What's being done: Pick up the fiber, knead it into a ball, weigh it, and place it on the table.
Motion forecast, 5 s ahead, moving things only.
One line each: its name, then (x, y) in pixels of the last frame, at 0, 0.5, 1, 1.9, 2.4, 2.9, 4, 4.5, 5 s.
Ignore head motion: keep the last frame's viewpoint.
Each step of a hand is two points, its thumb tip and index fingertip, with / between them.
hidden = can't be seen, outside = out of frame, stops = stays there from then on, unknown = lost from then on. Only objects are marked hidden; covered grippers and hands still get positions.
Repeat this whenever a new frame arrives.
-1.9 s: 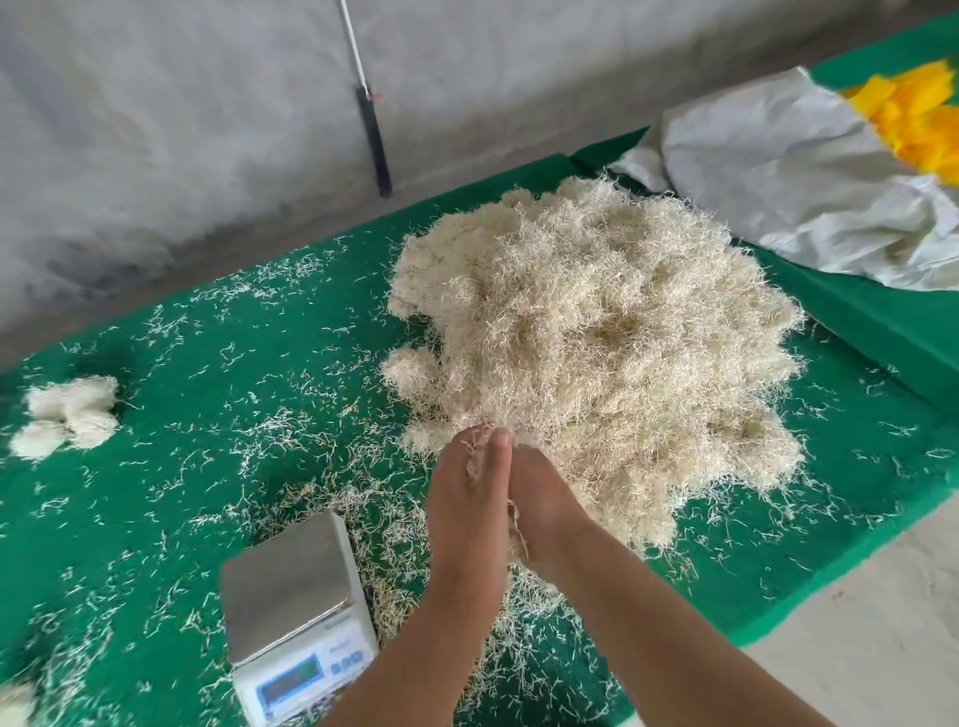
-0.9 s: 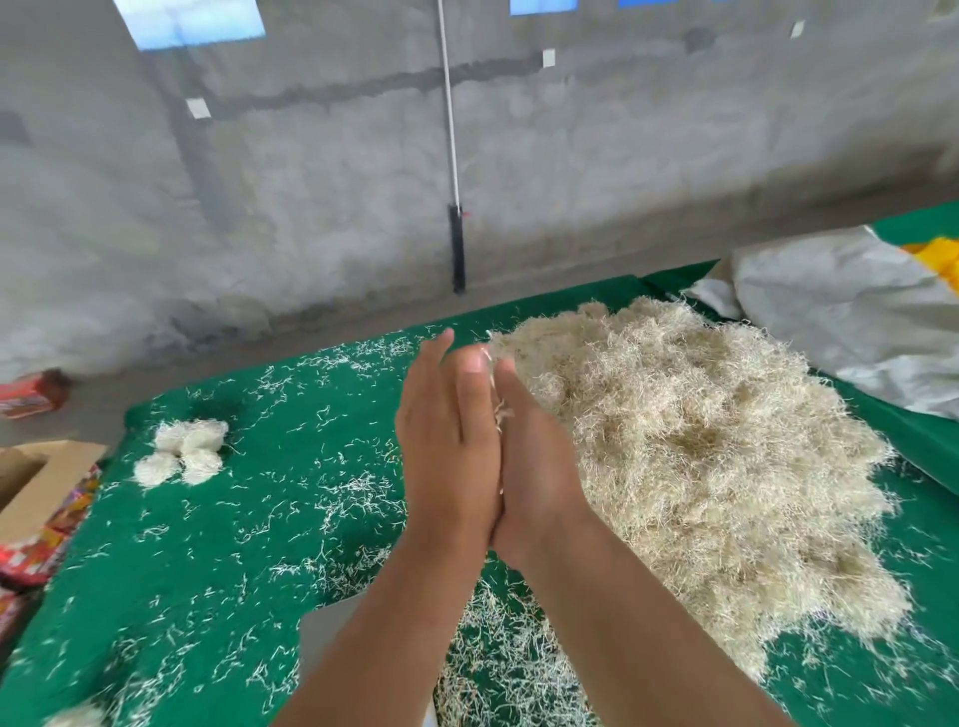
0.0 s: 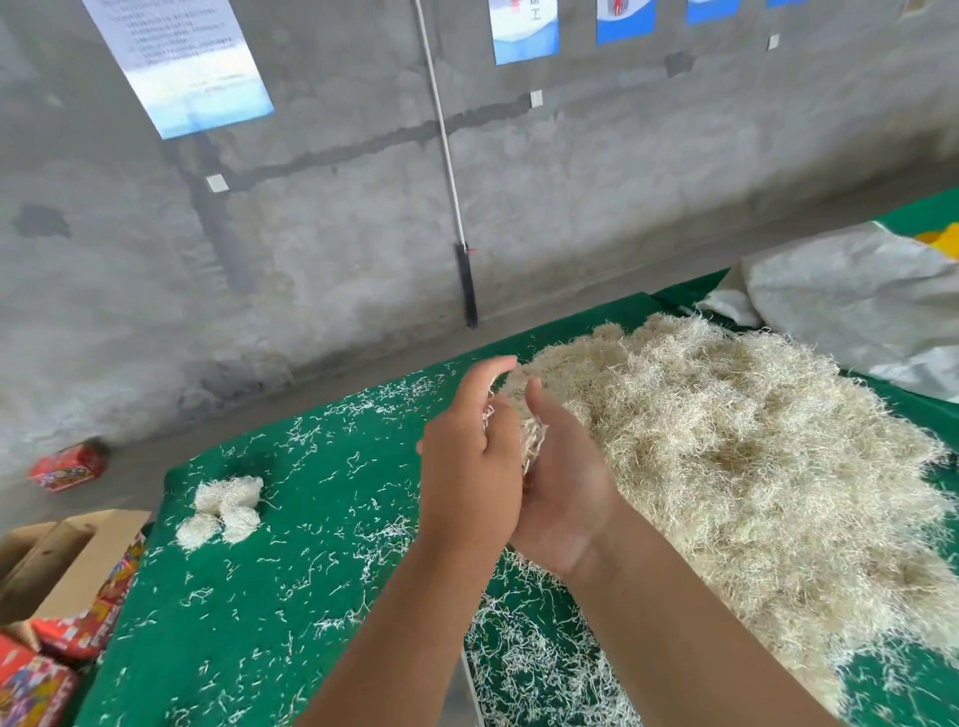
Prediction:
ball of pale fiber: (520, 435) (548, 441) (492, 576) (397, 689) stops
loose tuft of pale fiber: hidden hidden hidden hidden hidden hidden (630, 629) (606, 706) outside
left hand: (498, 399)/(524, 371) (556, 450)/(549, 404) (479, 548)/(496, 566) (389, 726)/(376, 676) outside outside outside outside/(570, 712) outside
right hand: (528, 382)/(461, 415) (539, 408)/(500, 438) (493, 586)/(470, 594) outside outside outside (644, 673)/(632, 630) outside (607, 709)/(599, 724)

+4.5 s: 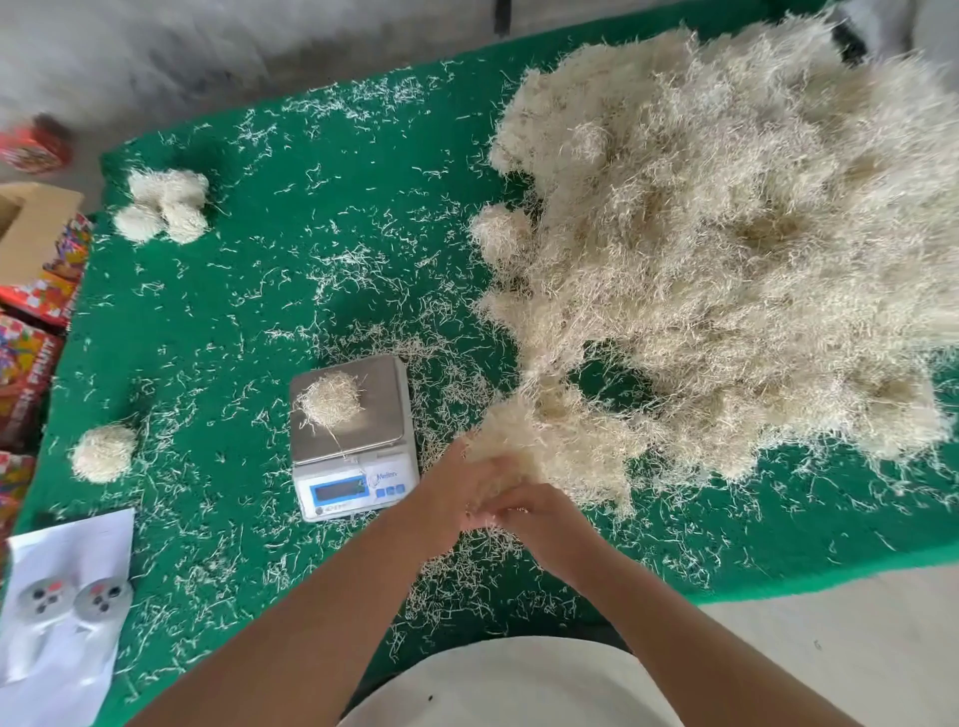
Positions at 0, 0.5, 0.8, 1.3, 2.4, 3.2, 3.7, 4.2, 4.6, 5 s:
loose tuft of pale fiber: (517, 442) (506, 481) (493, 436) (477, 416) (272, 461) hidden hidden hidden hidden hidden
left hand: (508, 466)/(484, 440) (493, 498)/(490, 473) (515, 488)/(499, 460) (448, 457)/(447, 447) (271, 509)/(271, 445) (275, 403)/(261, 389) (276, 428)/(268, 409) (262, 449)/(261, 421) (226, 411)/(231, 403) (360, 441)/(343, 365)
right hand: (497, 508)/(473, 512) (516, 445)/(507, 454) (507, 416)/(484, 427) (547, 357)/(554, 356) (366, 441)/(386, 444) (343, 384)/(335, 344) (371, 382)/(372, 342) (387, 402)/(386, 369) (412, 414)/(412, 382) (441, 473)/(437, 449)

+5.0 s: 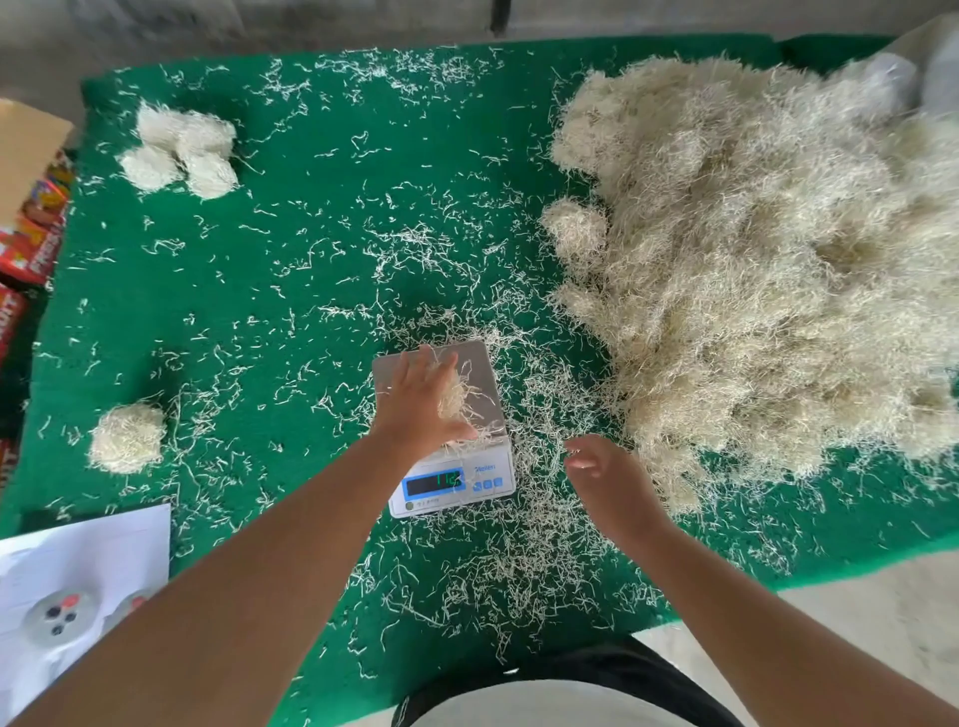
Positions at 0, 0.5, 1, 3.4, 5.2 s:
ball of pale fiber: (442, 394) (506, 499) (527, 369) (658, 409) hidden
left hand: (472, 430)/(450, 349) (511, 475)/(513, 464) (535, 329)/(549, 364) (632, 343)/(644, 290) (540, 466)/(569, 465)
right hand: (580, 465)/(568, 441) (558, 457)/(562, 428) (561, 352)/(552, 412) (675, 387)/(610, 412) (543, 487)/(513, 446)

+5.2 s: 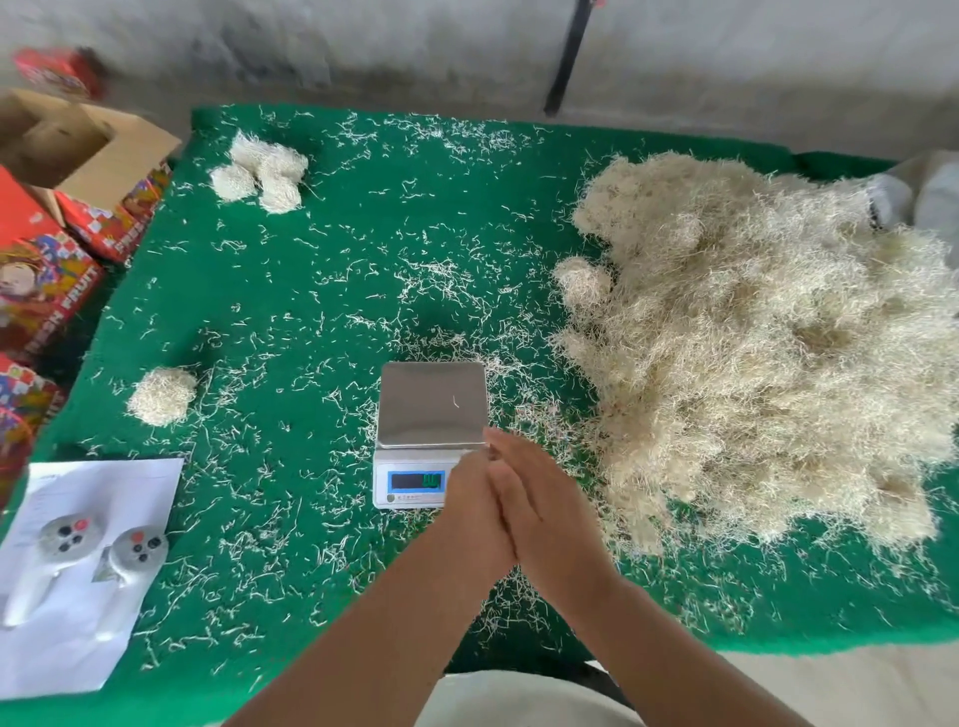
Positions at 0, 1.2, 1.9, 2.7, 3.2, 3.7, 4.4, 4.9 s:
ball of pale fiber: hidden (511, 395) (497, 446) (440, 403) stops
left hand: (504, 461)/(527, 460) (290, 677)/(314, 675) (306, 641)/(331, 646) (300, 650)/(324, 662) (322, 629)/(344, 632) (324, 635)/(345, 636) (317, 639)/(340, 641) (326, 635)/(347, 638)
right hand: (495, 460)/(480, 432) (508, 405)/(518, 395) (490, 455)/(511, 449) (446, 409)/(477, 380) (511, 439)/(525, 416) (512, 436)/(518, 416) (518, 462)/(530, 429) (538, 522)/(532, 518)

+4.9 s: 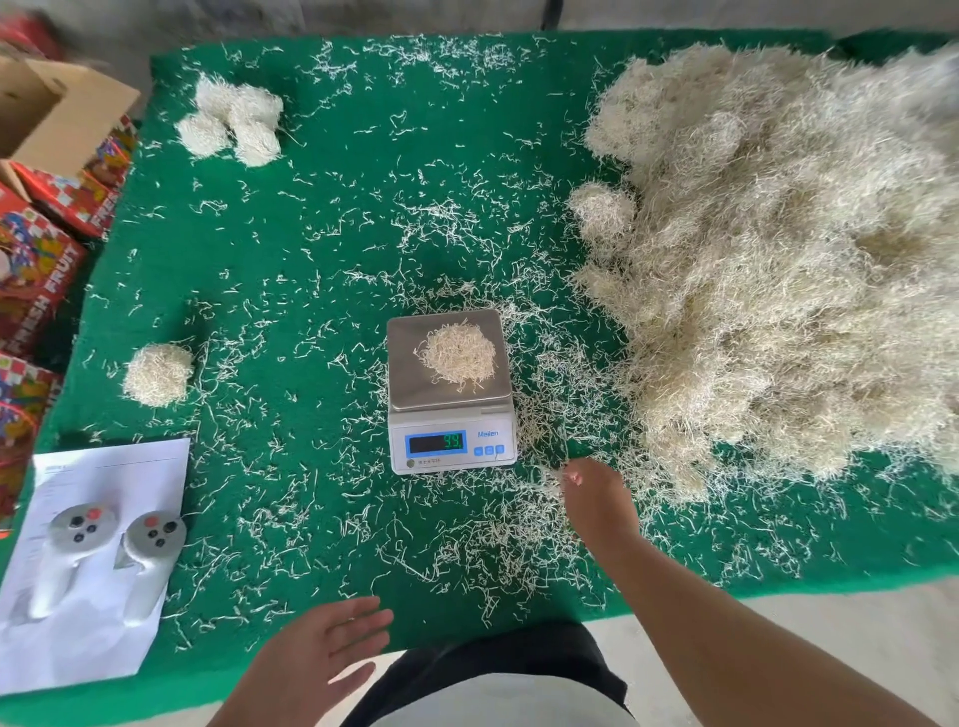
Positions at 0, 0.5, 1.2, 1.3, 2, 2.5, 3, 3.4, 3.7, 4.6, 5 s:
ball of pale fiber: (458, 354) (458, 354) (458, 354) (458, 354) (458, 354) (479, 392) (503, 438) (526, 483) (567, 431) (582, 391) (606, 426)
left hand: (355, 610)/(379, 611) (358, 594)/(382, 592) (331, 628)/(361, 630) (333, 624)/(363, 625) (355, 611)/(376, 608) unknown
right hand: (572, 477)/(565, 473) (607, 332)/(601, 327) (487, 328)/(481, 320) (497, 322)/(499, 309) (536, 339)/(551, 321) unknown

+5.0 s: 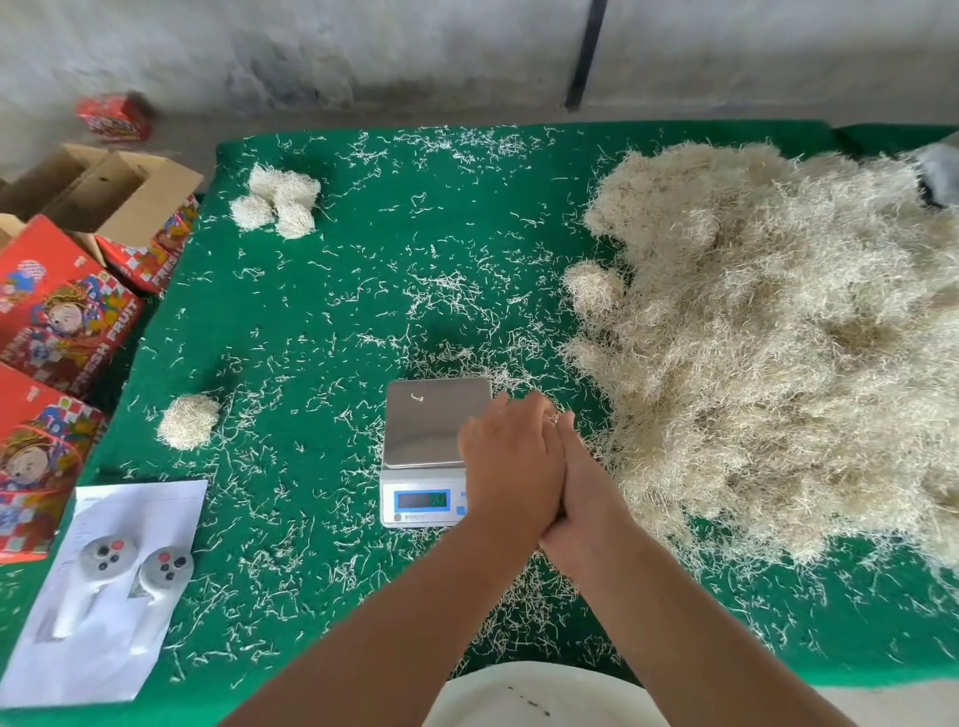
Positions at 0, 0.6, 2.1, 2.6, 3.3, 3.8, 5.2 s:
ball of pale fiber: (570, 497) (601, 539) (512, 516) hidden hidden (359, 357) (452, 416)
left hand: (549, 405)/(550, 422) (435, 417)/(416, 393) (470, 479)/(462, 455) (397, 464)/(428, 458) (299, 351)/(315, 332) (298, 301)/(318, 298) (335, 390)/(312, 372)
right hand: (558, 411)/(515, 429) (582, 474)/(571, 508) (467, 458)/(450, 471) (363, 467)/(347, 474) (312, 369)/(290, 390) (331, 321)/(328, 323) (423, 406)/(439, 383)

